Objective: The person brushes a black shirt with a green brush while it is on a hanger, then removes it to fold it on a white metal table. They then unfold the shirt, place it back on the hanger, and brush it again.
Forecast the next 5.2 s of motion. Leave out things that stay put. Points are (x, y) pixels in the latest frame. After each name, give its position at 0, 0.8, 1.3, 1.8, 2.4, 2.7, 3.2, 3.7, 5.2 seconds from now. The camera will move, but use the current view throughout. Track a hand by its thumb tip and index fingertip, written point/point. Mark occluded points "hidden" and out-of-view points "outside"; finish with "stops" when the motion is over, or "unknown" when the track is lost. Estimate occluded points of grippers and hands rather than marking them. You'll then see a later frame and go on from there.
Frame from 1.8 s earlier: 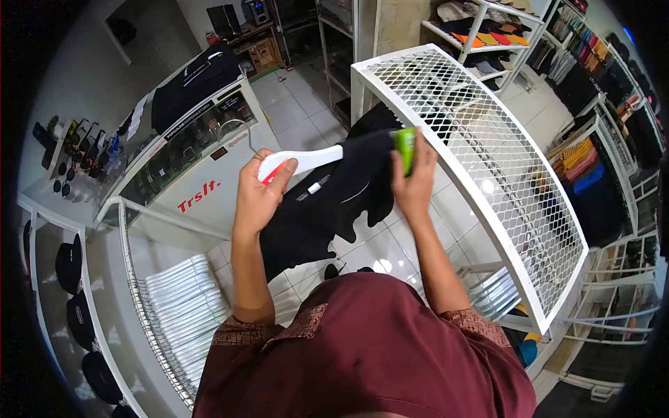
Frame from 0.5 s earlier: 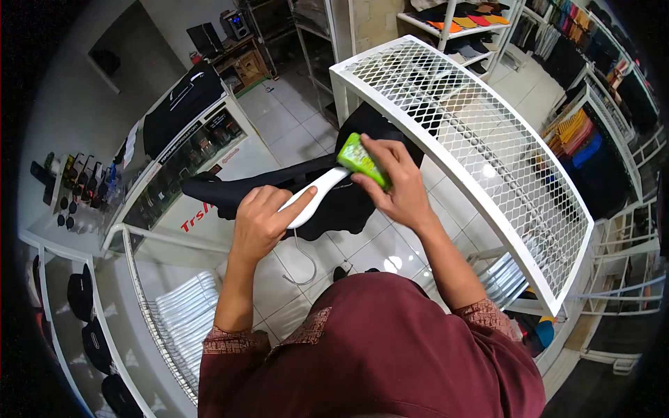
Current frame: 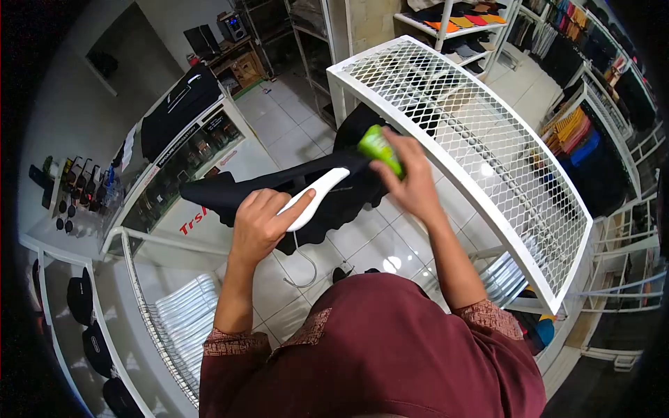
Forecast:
green brush: (380, 150) (365, 194) (324, 200) (400, 128) (395, 139) (387, 144) (414, 140) (434, 150) (562, 274)
black shirt with large white lettering: (303, 186) (310, 222) (322, 237) (309, 195) (313, 211) (317, 217) (345, 196) (332, 194) (413, 244)
white hanger with red logo: (303, 207) (287, 177) (273, 162) (254, 179) (259, 192) (271, 199) (307, 209) (335, 219) (401, 213)
left hand: (293, 214)/(311, 190) (297, 195)/(288, 173) (287, 166)/(277, 155) (248, 174)/(265, 177) (270, 192)/(269, 188) (285, 203)/(280, 187) (293, 217)/(309, 187) (319, 219)/(346, 201) (406, 223)/(402, 211)
right hand: (378, 165)/(390, 135) (364, 228)/(350, 181) (318, 220)/(323, 182) (380, 130)/(408, 116) (375, 143)/(403, 122) (371, 153)/(399, 128) (400, 149)/(423, 122) (428, 161)/(441, 137) (441, 252)/(444, 245)

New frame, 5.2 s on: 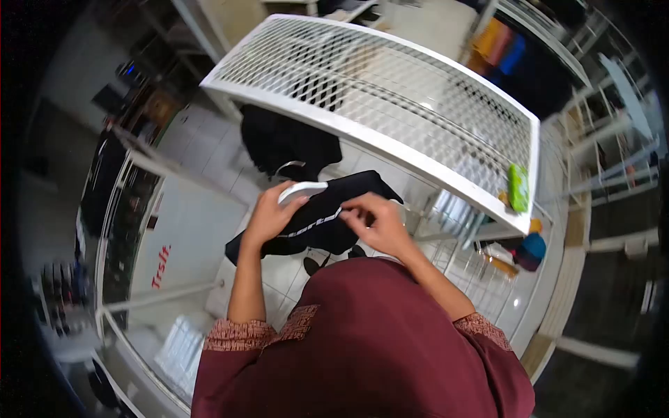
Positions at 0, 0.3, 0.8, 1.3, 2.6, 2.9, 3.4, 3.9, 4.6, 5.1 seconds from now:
black shirt with large white lettering: (319, 217) (323, 203) (314, 186) (283, 144) hidden hidden hidden hidden hidden hidden
white hanger with red logo: (298, 191) (312, 174) (310, 141) hidden hidden hidden hidden hidden hidden hidden
black slogan T-shirt with tags: (102, 180) (102, 180) (102, 180) (102, 180) (102, 180) (102, 180) (95, 182) (106, 177) (131, 152) (181, 103)
left hand: (306, 199)/(300, 187) (320, 180)/(313, 171) (315, 149)/(307, 144) (270, 138)/(267, 132) (116, 165)/(113, 160) (98, 187)/(94, 183) (90, 209)/(82, 203) (102, 215)/(94, 203) (106, 189)/(104, 190) (150, 117)/(155, 105)
right hand: (348, 215)/(351, 207) (300, 247)/(307, 231) (306, 200)/(311, 191) (286, 144)/(299, 138) (142, 147)/(137, 141) (111, 154)/(106, 150) (95, 151)/(91, 151) (117, 134)/(119, 118) (123, 126)/(125, 130) (194, 81)/(200, 73)

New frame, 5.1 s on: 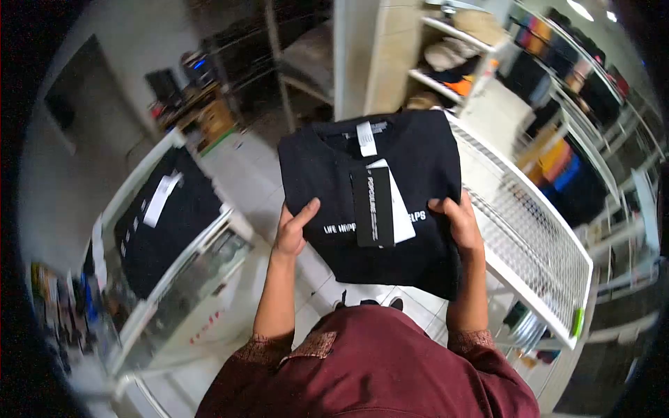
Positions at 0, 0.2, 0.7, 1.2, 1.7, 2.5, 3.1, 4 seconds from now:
black slogan T-shirt with tags: (371, 204) (451, 219) (523, 244) (517, 248) (516, 248) (545, 233) (540, 232) (539, 217)
left hand: (316, 202)/(317, 180) (408, 198)/(409, 177) (513, 204)/(504, 173) (497, 214)/(491, 208) (503, 206)/(496, 200) (551, 185)/(546, 181) (502, 254)/(509, 210) (513, 199)/(503, 191)
right hand: (433, 206)/(427, 189) (500, 238)/(500, 222) (557, 256)/(563, 257) (545, 262)/(547, 267) (549, 254)/(546, 255) (581, 233)/(577, 226) (548, 281)/(565, 263) (564, 244)/(561, 250)

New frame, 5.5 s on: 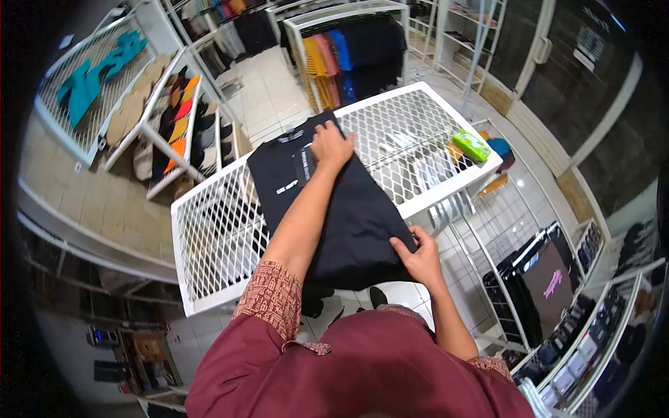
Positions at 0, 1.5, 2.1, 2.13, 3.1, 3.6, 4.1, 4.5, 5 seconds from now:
black slogan T-shirt with tags: (332, 209) (315, 207) (284, 179) (284, 176) (288, 211) (290, 206) (322, 194) (317, 196) (303, 200)
left hand: (351, 134)/(330, 129) (261, 152)/(251, 153) (180, 144)/(178, 145) (178, 139)/(176, 141) (246, 287)/(241, 297) (269, 291)/(254, 294) (256, 231)/(253, 223) (254, 152)/(245, 151) (198, 146)/(203, 149)
right hand: (393, 240)/(400, 237) (294, 139)/(300, 136) (329, 70)/(336, 71) (325, 64)/(333, 65) (228, 190)/(237, 179) (216, 174)/(221, 169) (280, 132)/(288, 135) (285, 139)/(290, 140) (290, 132)/(304, 135)

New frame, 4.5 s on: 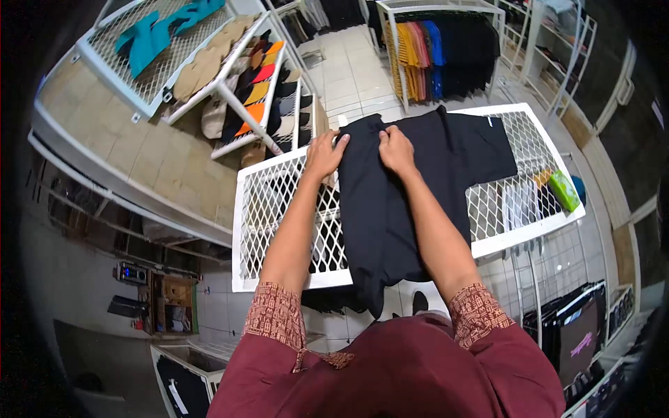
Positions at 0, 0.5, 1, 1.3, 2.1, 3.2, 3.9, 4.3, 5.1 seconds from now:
black slogan T-shirt with tags: (402, 199) (388, 201) (362, 211) (363, 216) (378, 228) (386, 233) (390, 185) (397, 204) (389, 193)
left hand: (346, 137)/(335, 133) (282, 118)/(287, 122) (241, 164)/(234, 166) (287, 285)/(282, 294) (287, 302)/(292, 282) (264, 266)/(280, 253) (260, 116)/(277, 123) (293, 165)/(297, 174) (255, 263)/(257, 253)
right hand: (382, 131)/(387, 133) (390, 125)/(403, 132) (402, 125)/(414, 127) (471, 244)/(481, 242) (498, 246)/(482, 238) (508, 222)/(501, 221) (480, 66)/(464, 82) (465, 113)/(468, 114) (538, 207)/(538, 187)

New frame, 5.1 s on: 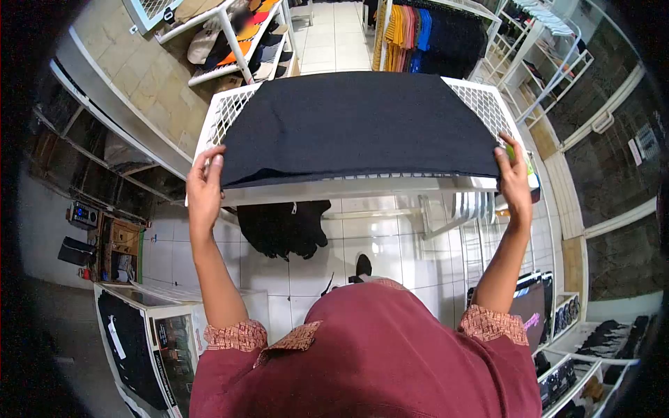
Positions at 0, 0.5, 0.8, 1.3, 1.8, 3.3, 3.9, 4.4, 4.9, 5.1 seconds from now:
black slogan T-shirt with tags: (355, 127) (360, 141) (360, 141) (360, 141) (360, 141) (353, 142) (351, 138) (351, 135) (354, 137) (356, 137)
white hanger with red logo: hidden hidden hidden (459, 205) (459, 219) (347, 236) (443, 207) (436, 200) (432, 188) hidden
left hand: (221, 157)/(225, 150) (259, 221)/(255, 220) (414, 232)/(412, 231) (448, 198)/(453, 205) (425, 225)/(406, 211) (291, 198)/(296, 184) (291, 208)/(293, 196) (305, 175)/(299, 159) (307, 157)/(300, 149) (306, 157)/(299, 148)
right hand: (494, 151)/(495, 137) (473, 214)/(484, 206) (457, 220)/(460, 214) (462, 209)/(466, 201) (468, 231)/(468, 227) (377, 241)/(371, 230) (419, 195)/(430, 176) (392, 170)/(394, 154) (460, 174)/(458, 159) (474, 197)/(478, 187)

